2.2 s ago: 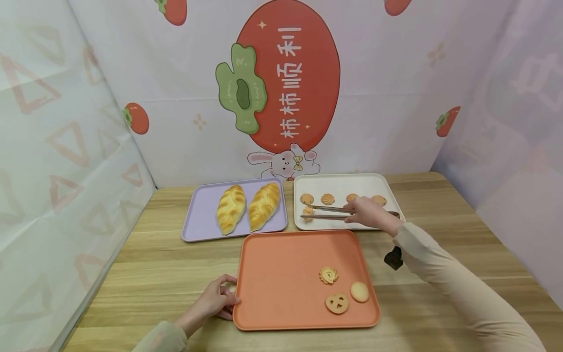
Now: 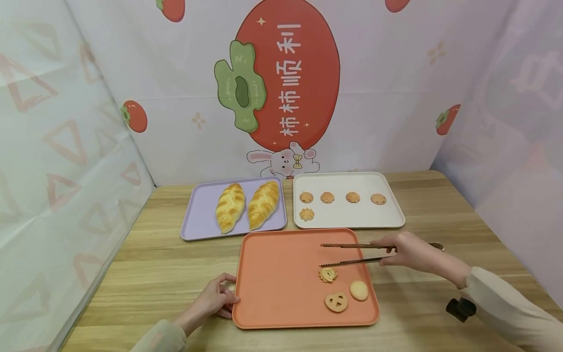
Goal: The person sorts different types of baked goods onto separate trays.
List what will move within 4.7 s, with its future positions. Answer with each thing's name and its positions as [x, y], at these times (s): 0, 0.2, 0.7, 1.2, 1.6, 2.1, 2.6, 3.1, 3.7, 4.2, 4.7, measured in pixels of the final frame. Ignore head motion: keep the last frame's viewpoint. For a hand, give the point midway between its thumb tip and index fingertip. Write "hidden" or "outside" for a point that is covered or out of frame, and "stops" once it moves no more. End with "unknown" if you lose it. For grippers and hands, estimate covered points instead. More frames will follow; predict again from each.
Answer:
metal tongs: [380, 252] [382, 260] [383, 265] [385, 265] [385, 265] [384, 261] [385, 254] [385, 242] [382, 226] [380, 222] [378, 220]
lion-face cookie: [327, 274] [327, 274] [327, 274] [328, 274] [328, 275] [327, 267] [327, 257] [327, 241] [328, 221] [330, 213] [329, 212]
right hand: [376, 256] [378, 262] [380, 269] [380, 270] [381, 269] [380, 264] [381, 256] [380, 245] [377, 229] [375, 223] [373, 221]

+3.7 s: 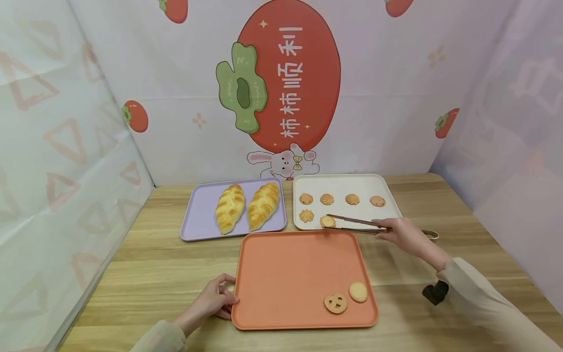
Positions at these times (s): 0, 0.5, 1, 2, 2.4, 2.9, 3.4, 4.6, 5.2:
metal tongs: [381, 228] [380, 223] [377, 222] [377, 223] [380, 225] [384, 233] [385, 242] [388, 273] [387, 275]
right hand: [376, 231] [374, 225] [372, 223] [372, 223] [376, 226] [379, 234] [382, 244] [386, 277] [385, 282]

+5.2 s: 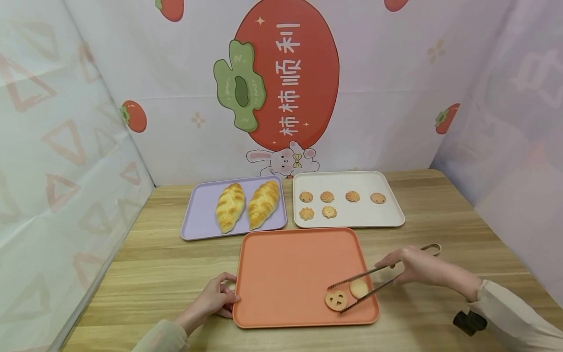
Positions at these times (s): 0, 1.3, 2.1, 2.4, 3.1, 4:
metal tongs: [388, 273] [387, 270] [389, 251] [394, 244] [406, 225] [408, 219]
bear-face cookie with holes: [336, 300] [331, 289] [331, 259] [336, 247] [349, 221] [354, 212]
right hand: [385, 280] [384, 275] [386, 256] [390, 247] [403, 227] [404, 219]

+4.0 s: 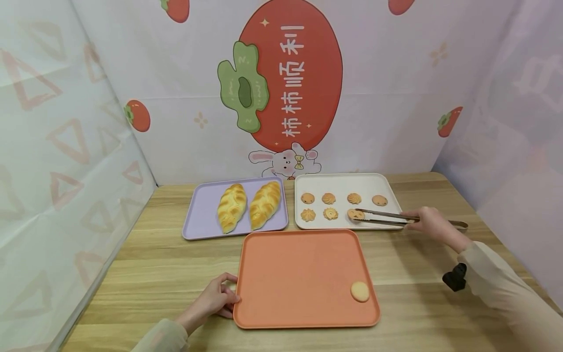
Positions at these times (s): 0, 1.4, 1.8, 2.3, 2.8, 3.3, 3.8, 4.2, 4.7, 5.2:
metal tongs: [410, 221] [410, 224] [413, 230] [407, 236] [405, 248] [409, 260] [415, 266] [416, 266] [417, 271] [419, 271]
right hand: [405, 221] [404, 224] [406, 230] [402, 238] [400, 251] [405, 266] [411, 274] [412, 275] [415, 278] [415, 279]

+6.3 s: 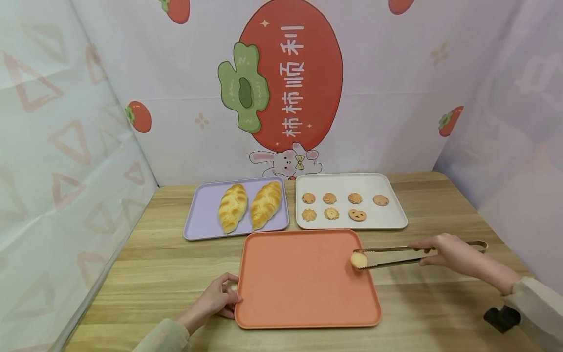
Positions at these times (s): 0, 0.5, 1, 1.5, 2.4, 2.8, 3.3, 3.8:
metal tongs: [422, 253] [425, 247] [432, 236] [440, 228] [443, 227] [442, 228] [440, 228] [443, 234]
plain round pale cookie: [359, 260] [361, 250] [370, 232] [378, 220] [383, 215] stops
right hand: [417, 259] [420, 251] [428, 239] [433, 231] [434, 227] [434, 226] [432, 227] [435, 233]

